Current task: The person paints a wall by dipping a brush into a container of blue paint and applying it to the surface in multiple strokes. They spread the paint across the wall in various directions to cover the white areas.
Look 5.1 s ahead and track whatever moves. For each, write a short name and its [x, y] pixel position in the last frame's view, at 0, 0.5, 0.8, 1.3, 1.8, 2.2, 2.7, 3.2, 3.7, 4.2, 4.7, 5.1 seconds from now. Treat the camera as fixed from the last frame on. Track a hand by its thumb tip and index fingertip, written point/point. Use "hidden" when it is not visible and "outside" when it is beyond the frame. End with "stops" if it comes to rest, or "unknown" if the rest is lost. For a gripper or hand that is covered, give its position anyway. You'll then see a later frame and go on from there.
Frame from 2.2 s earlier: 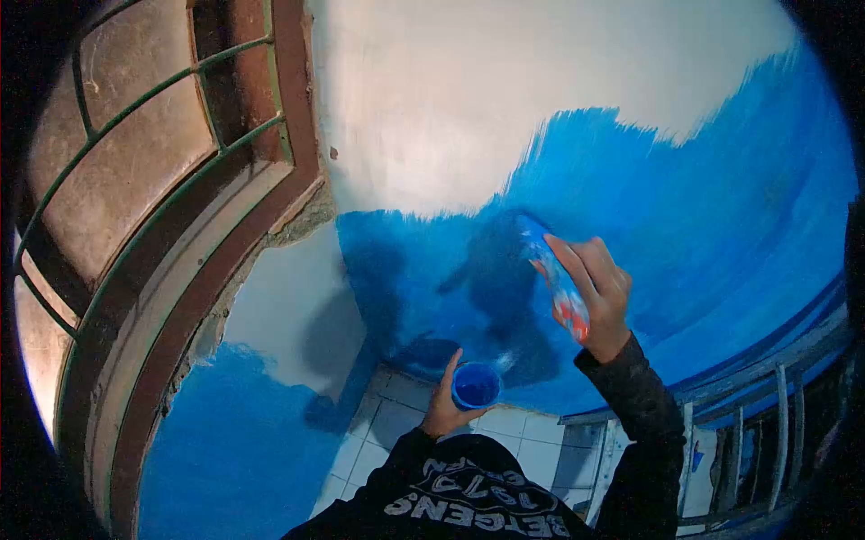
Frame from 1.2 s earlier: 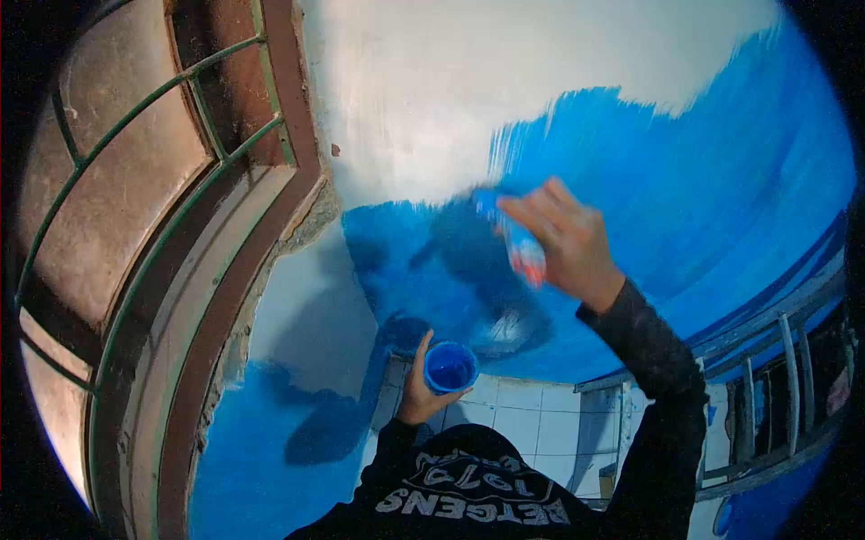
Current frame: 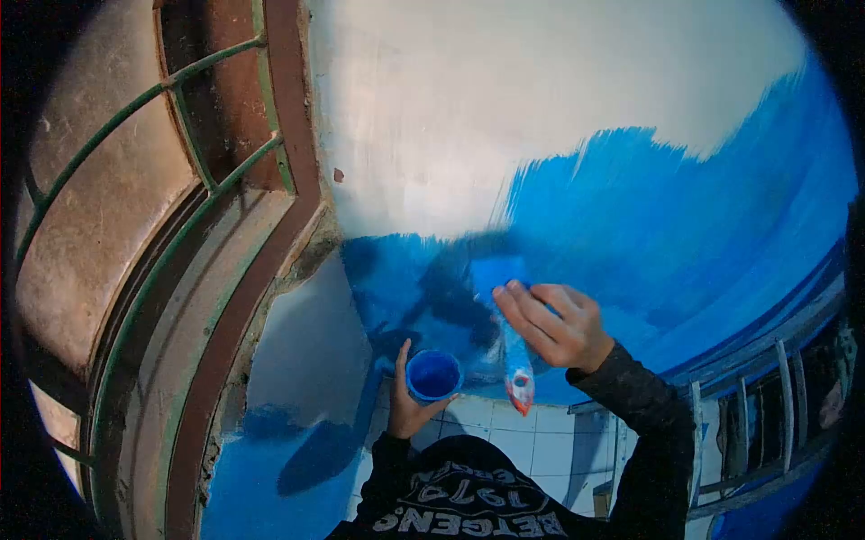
blue paintbrush with orange-tipped handle: [508, 317] [502, 326] [532, 283] [502, 315] [546, 224] [493, 298] [512, 249] [530, 270] [522, 285] [532, 313] [530, 372] [520, 382]
small blue paint cup: [432, 375] [442, 389] [455, 390] [447, 388] [458, 385] [446, 380] [452, 383] [448, 385] [447, 385] [450, 385] [453, 384] [467, 389]
left hand: [457, 397]/[407, 341] [463, 409]/[415, 354] [476, 414]/[434, 355] [468, 408]/[423, 353] [478, 407]/[437, 348] [468, 401]/[425, 347] stops
right hand: [515, 304]/[500, 292] [511, 321]/[495, 305] [545, 273]/[532, 259] [515, 315]/[503, 295] [541, 243]/[551, 201] [507, 309]/[493, 292] [522, 267]/[514, 237] [532, 284]/[530, 240] [514, 301]/[519, 255] [519, 329]/[517, 293] [545, 371]/[540, 375] [538, 380]/[531, 382]

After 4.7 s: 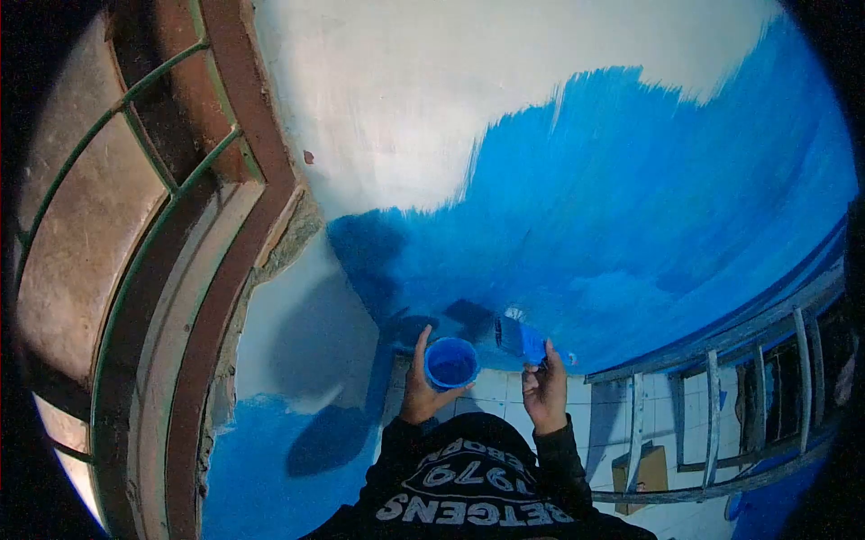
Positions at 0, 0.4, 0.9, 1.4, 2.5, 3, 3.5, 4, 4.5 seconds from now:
blue paintbrush with orange-tipped handle: [532, 346] [522, 357] [517, 358] [527, 344] [483, 336] [502, 339] [511, 338] [497, 369] [533, 352]
small blue paint cup: [450, 362] [465, 367] [455, 365] [462, 355] [466, 340] [469, 337] [472, 344] [472, 347] [472, 351]
left hand: [471, 386]/[425, 327] [484, 389]/[440, 327] [475, 391]/[424, 329] [482, 384]/[431, 306] [481, 364]/[442, 296] [487, 364]/[444, 293] [487, 373]/[450, 300] [484, 380]/[446, 302] [486, 382]/[448, 304]
right hand: [548, 344]/[543, 349] [541, 353]/[534, 356] [532, 354]/[534, 372] [532, 339]/[536, 330] [469, 349]/[474, 333] [493, 344]/[503, 347] [511, 338]/[512, 339] [509, 376]/[486, 363] [535, 349]/[537, 346]

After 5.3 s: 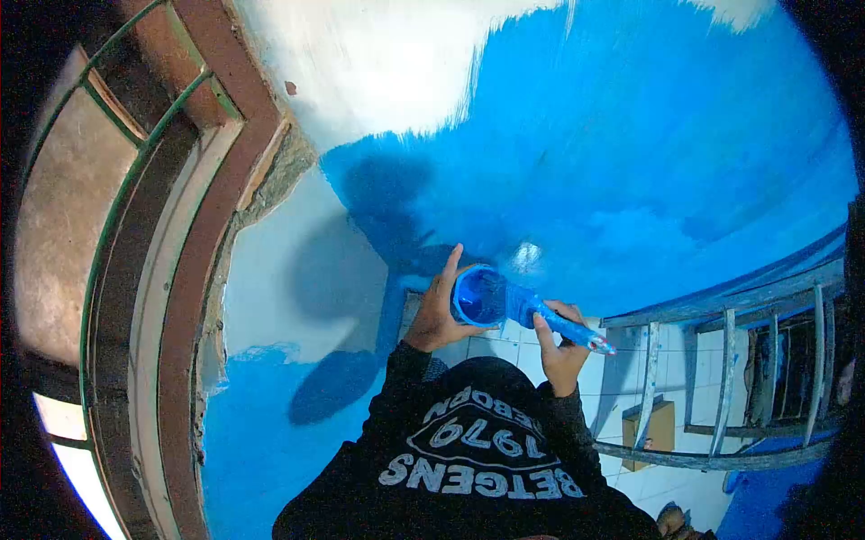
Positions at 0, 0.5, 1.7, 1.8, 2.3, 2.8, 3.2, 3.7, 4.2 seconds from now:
blue paintbrush with orange-tipped handle: [535, 312] [542, 306] [520, 285] [528, 280] [517, 297] [576, 265] [566, 165] [417, 114] [446, 168]
small blue paint cup: [478, 297] [479, 293] [480, 296] [480, 299] [477, 303] [463, 296] [465, 307] stops
left hand: [493, 328]/[455, 246] [495, 325]/[454, 245] [497, 327]/[438, 243] [494, 327]/[438, 243] [494, 335]/[437, 246] [482, 324]/[420, 249] [484, 336]/[426, 259] stops
right hand: [535, 317]/[546, 305] [537, 312]/[545, 303] [516, 285]/[518, 279] [523, 281]/[525, 278] [500, 306]/[506, 284] [572, 269]/[580, 252] [523, 155]/[541, 127] [420, 136]/[407, 100] [466, 195]/[429, 177]

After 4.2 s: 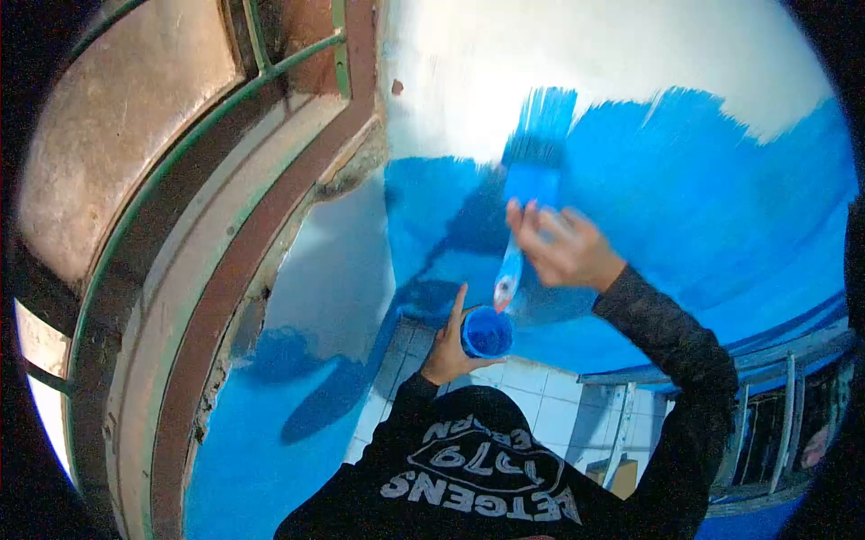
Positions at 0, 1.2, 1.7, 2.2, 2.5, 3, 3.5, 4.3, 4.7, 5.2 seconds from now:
blue paintbrush with orange-tipped handle: [527, 205] [521, 205] [510, 160] [461, 253] [483, 191] [457, 234] [469, 156] [438, 152] [432, 217] [465, 131]
small blue paint cup: [487, 333] [478, 337] [479, 340] [478, 336] [473, 334] stops
right hand: [535, 231]/[513, 209] [526, 214]/[511, 203] [521, 172]/[509, 127] [471, 265]/[453, 248] [501, 191]/[479, 160] [464, 251]/[448, 231] [484, 147]/[463, 116] [457, 155]/[448, 135] [443, 230]/[419, 217] [475, 144]/[464, 105]

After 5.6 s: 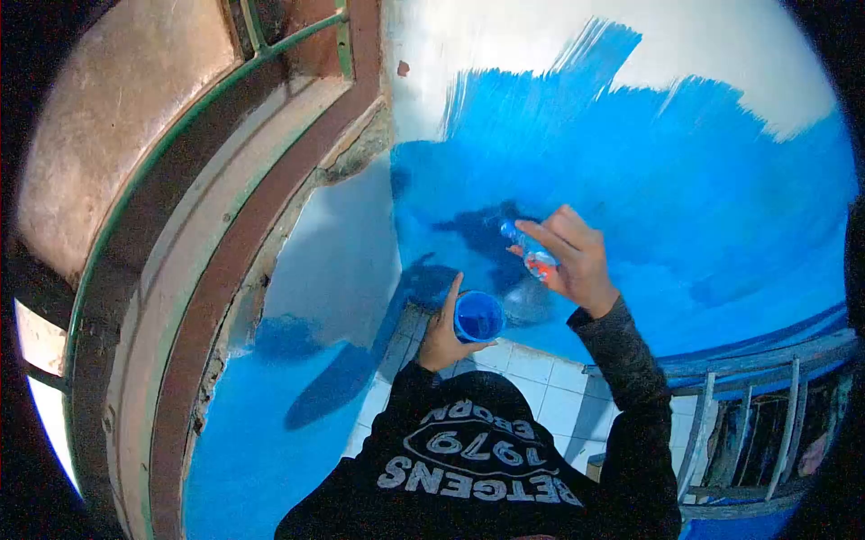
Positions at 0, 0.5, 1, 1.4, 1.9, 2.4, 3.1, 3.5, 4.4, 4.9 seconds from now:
blue paintbrush with orange-tipped handle: [527, 248] [671, 138] [509, 252] [531, 244] [746, 112] [541, 269] [720, 175] [482, 246] [466, 123] [440, 226]
small blue paint cup: [478, 317] [489, 325] [482, 322] [473, 322] [479, 322] [476, 321] [487, 325] [480, 321] [462, 320] [462, 322]
left hand: [492, 343]/[455, 273] [501, 353]/[471, 281] [496, 350]/[463, 278] [485, 351]/[453, 282] [491, 350]/[459, 280] [488, 348]/[455, 277] [498, 353]/[471, 282] [493, 349]/[460, 278] [478, 349]/[438, 281] [477, 351]/[436, 284]
right hand: [532, 257]/[518, 225] [648, 90]/[664, 54] [520, 268]/[498, 252] [537, 252]/[528, 221] [700, 78]/[722, 76] [545, 281]/[544, 257] [689, 172]/[706, 158] [492, 259]/[486, 242] [468, 144]/[473, 124] [448, 238]/[450, 222]

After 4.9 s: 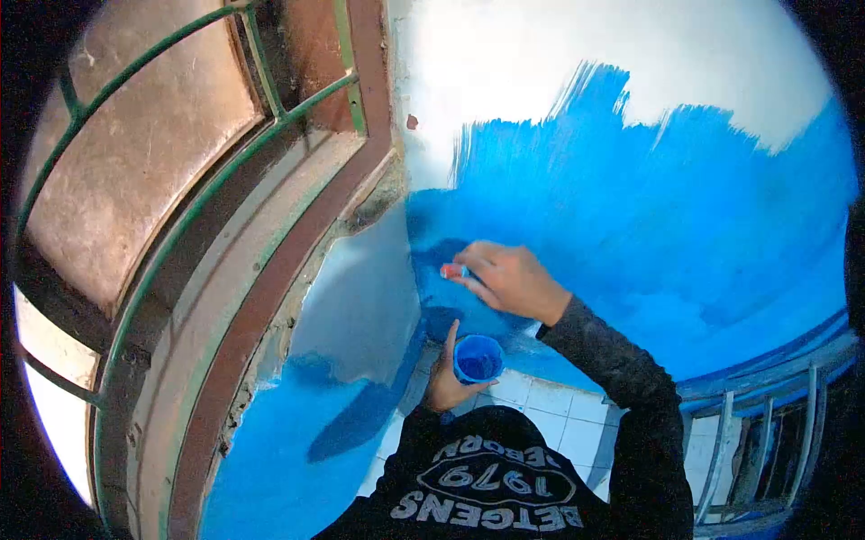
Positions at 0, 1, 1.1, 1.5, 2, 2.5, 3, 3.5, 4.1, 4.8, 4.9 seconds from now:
blue paintbrush with orange-tipped handle: [453, 270] [494, 285] [502, 285] [636, 91] [620, 302] [571, 363] [581, 344] [542, 356] [507, 347] [537, 341] [545, 342]
small blue paint cup: [477, 359] [472, 361] [471, 362] [480, 372] [480, 360] [502, 369] [515, 353] [504, 347] [499, 337] stops
left hand: [492, 386]/[452, 323] [486, 385]/[452, 331] [487, 386]/[453, 331] [492, 402]/[473, 347] [494, 390]/[468, 337] [512, 395]/[492, 331] [522, 390]/[512, 325] [515, 379]/[504, 317] [510, 369]/[503, 305] [510, 369]/[497, 305] [509, 368]/[493, 304]
right hand: [461, 281]/[461, 266] [504, 296]/[498, 279] [511, 294]/[504, 278] [625, 112]/[640, 91] [648, 293]/[641, 323] [592, 370]/[580, 373] [599, 346]/[590, 349] [532, 365]/[540, 348] [505, 357]/[502, 337] [527, 349]/[529, 344] [535, 347]/[538, 339]

